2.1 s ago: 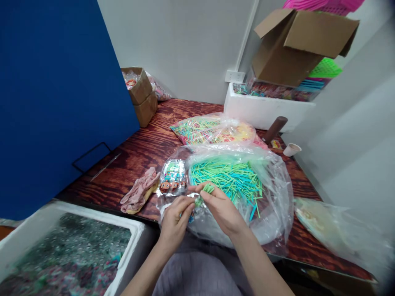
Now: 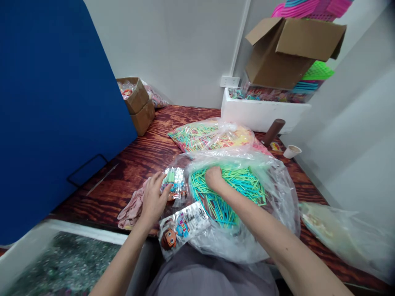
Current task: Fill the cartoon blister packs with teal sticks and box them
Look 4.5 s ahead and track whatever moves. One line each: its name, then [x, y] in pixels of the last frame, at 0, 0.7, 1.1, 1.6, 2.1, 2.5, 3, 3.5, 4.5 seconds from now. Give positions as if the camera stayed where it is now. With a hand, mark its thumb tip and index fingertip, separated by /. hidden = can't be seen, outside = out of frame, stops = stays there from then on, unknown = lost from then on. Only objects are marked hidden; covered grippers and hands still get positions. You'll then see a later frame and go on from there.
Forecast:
cartoon blister pack: [183, 227] [183, 227] [183, 227] [183, 227] [183, 227] [183, 227] [199, 223] [198, 224] [196, 226]
small bunch of green-teal sticks: hidden hidden hidden hidden [220, 217] [219, 206] [219, 217] [222, 220] [235, 205]
left hand: [169, 184]/[167, 175] [186, 193]/[188, 187] [205, 195]/[209, 191] [207, 193]/[210, 190] [220, 202]/[224, 194] [209, 210]/[211, 194] [196, 220]/[200, 208] [191, 220]/[192, 211] [185, 218]/[189, 210]
right hand: [210, 176]/[210, 176] [223, 170]/[224, 169] [226, 169]/[226, 171] [228, 167]/[224, 167] [212, 211]/[214, 213] [213, 210]/[213, 212] [216, 217]/[212, 221] [216, 220]/[211, 222] [229, 205]/[224, 205]

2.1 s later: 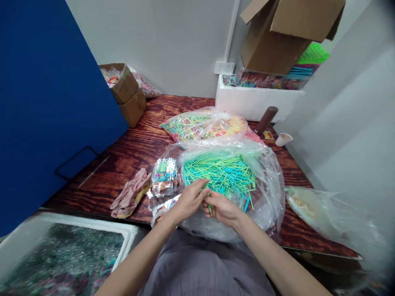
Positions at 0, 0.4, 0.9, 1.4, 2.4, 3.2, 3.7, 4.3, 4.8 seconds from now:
cartoon blister pack: [167, 209] [167, 209] [185, 207] [185, 209] [182, 210] [182, 213] [192, 220] [192, 224] [184, 226]
small bunch of green-teal sticks: [209, 202] [208, 192] [209, 203] [212, 205] [224, 191] [223, 186] [222, 183] [208, 197] [197, 209]
left hand: [209, 189]/[214, 181] [198, 196]/[200, 182] [187, 207]/[191, 195] [182, 207]/[183, 199] [175, 205]/[180, 198] [183, 205]/[188, 205] [196, 206]/[200, 207] [198, 207]/[201, 208] [195, 206]/[195, 206]
right hand: [201, 197]/[203, 199] [203, 196]/[202, 199] [206, 203]/[202, 207] [206, 206]/[202, 207] [218, 191]/[214, 192] [221, 201]/[218, 204] [220, 176]/[222, 177] [206, 190]/[201, 191] [200, 200]/[195, 201]

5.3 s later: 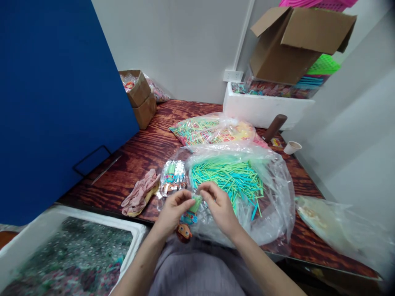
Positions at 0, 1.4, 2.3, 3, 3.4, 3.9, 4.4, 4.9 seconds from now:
cartoon blister pack: [189, 217] [172, 179] [172, 181] [175, 179] [174, 177] [174, 178] hidden hidden
small bunch of green-teal sticks: [195, 204] [168, 175] [168, 176] [169, 172] [168, 172] [168, 173] hidden hidden
stack of cartoon blister packs: [173, 179] [173, 180] [172, 182] [175, 180] [173, 178] [173, 177] [164, 176] [150, 181]
left hand: [194, 199]/[192, 199] [174, 180]/[168, 170] [174, 182]/[168, 170] [173, 176]/[169, 171] [171, 175]/[171, 171] [171, 177]/[168, 169] [170, 186]/[166, 173] [163, 190]/[156, 174]
right hand: [202, 190]/[199, 189] [177, 169]/[180, 160] [177, 170]/[169, 170] [177, 174]/[179, 171] [170, 173]/[175, 173] [172, 177]/[175, 168] [169, 187]/[167, 171] [158, 189]/[155, 173]

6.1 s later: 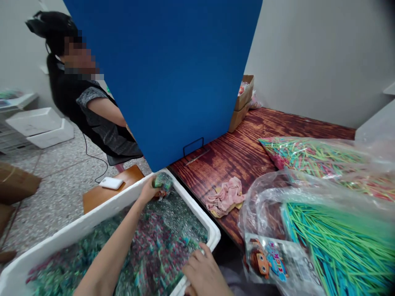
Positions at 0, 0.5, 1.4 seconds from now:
stack of cartoon blister packs: [162, 184] [163, 186] [177, 187]
right hand: [183, 293]/[183, 277] [185, 294]/[185, 277] [190, 290]/[186, 268]

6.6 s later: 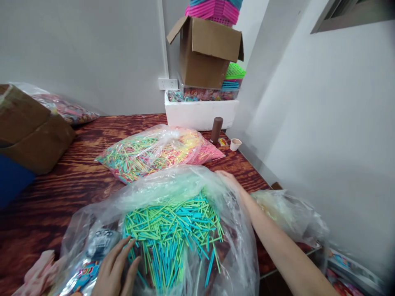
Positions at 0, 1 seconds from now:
left hand: [134, 264]/[135, 244] [126, 228]/[122, 208]
right hand: [221, 165]/[219, 168] [226, 179]/[222, 173]

